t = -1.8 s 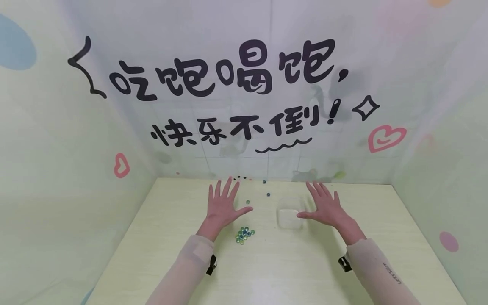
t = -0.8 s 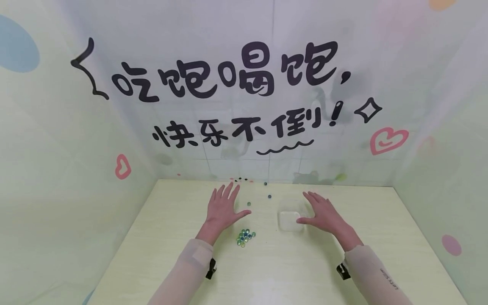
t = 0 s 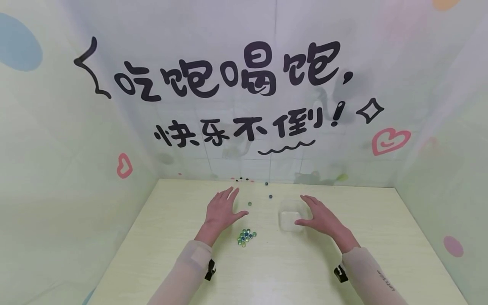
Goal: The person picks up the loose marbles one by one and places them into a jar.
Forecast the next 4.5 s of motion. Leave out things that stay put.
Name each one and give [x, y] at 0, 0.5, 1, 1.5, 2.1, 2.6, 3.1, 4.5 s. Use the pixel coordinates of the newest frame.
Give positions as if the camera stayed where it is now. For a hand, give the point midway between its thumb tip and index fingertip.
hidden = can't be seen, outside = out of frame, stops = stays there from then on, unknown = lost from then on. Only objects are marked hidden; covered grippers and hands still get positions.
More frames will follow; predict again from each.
clear plastic jar: [292, 217] [292, 217] [292, 217] [291, 216] [283, 217] stops
left hand: [235, 200] [235, 201] [233, 204] [231, 209] [231, 212] [231, 213] stops
right hand: [292, 209] [291, 210] [290, 210] [290, 210] [281, 211] stops

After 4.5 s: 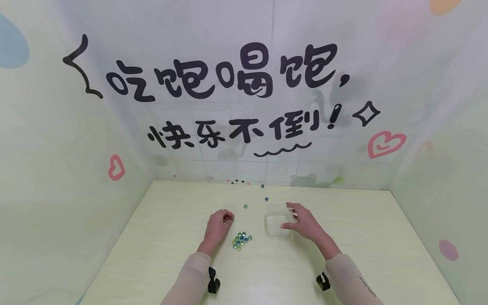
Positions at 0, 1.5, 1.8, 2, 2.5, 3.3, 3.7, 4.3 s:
glass marble: [231, 217] [233, 217] [234, 217] [235, 216] [238, 215] [242, 213] [245, 212] [247, 211]
left hand: [226, 219] [227, 220] [228, 219] [229, 218] [233, 216] [237, 214] [239, 213] [241, 211]

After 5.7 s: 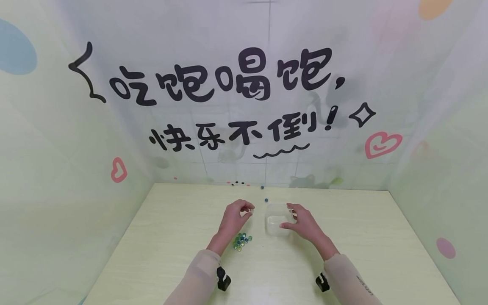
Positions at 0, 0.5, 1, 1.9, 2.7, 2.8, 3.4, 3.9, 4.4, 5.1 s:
glass marble: [252, 210] [255, 211] [258, 211] [264, 214] [268, 215] [268, 215] [268, 216] [270, 222] stops
left hand: [246, 210] [249, 211] [252, 212] [258, 214] [261, 215] [262, 215] [261, 217] [259, 217] [257, 217] [253, 219]

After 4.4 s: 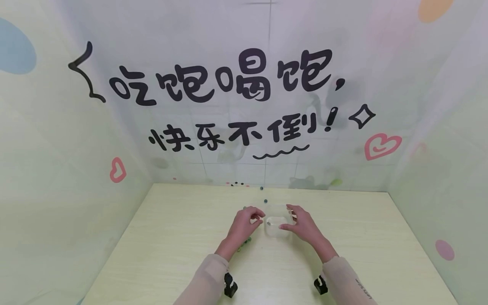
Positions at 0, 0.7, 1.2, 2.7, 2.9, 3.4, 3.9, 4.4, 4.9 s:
left hand: [256, 218] [253, 219] [245, 221] [237, 216] [239, 215] [239, 211] stops

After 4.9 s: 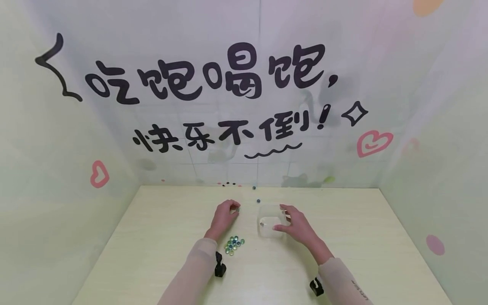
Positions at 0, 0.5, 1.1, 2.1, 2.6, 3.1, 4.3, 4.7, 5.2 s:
green glass marble: [237, 209] [237, 211] [239, 209] [245, 208] [248, 209] [252, 210] [262, 217] [269, 218] [278, 219]
left hand: [232, 209] [231, 211] [233, 209] [239, 207] [242, 208] [246, 209] [256, 217] [255, 217] [249, 216]

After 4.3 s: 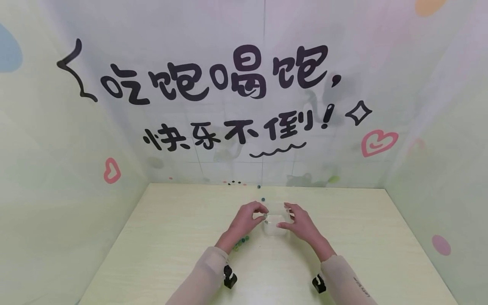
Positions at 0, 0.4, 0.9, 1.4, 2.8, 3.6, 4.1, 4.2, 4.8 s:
green glass marble: [266, 214] [273, 215] [282, 217] stops
left hand: [260, 214] [259, 214] [254, 213] [248, 214] [229, 225] [224, 238] [223, 242] stops

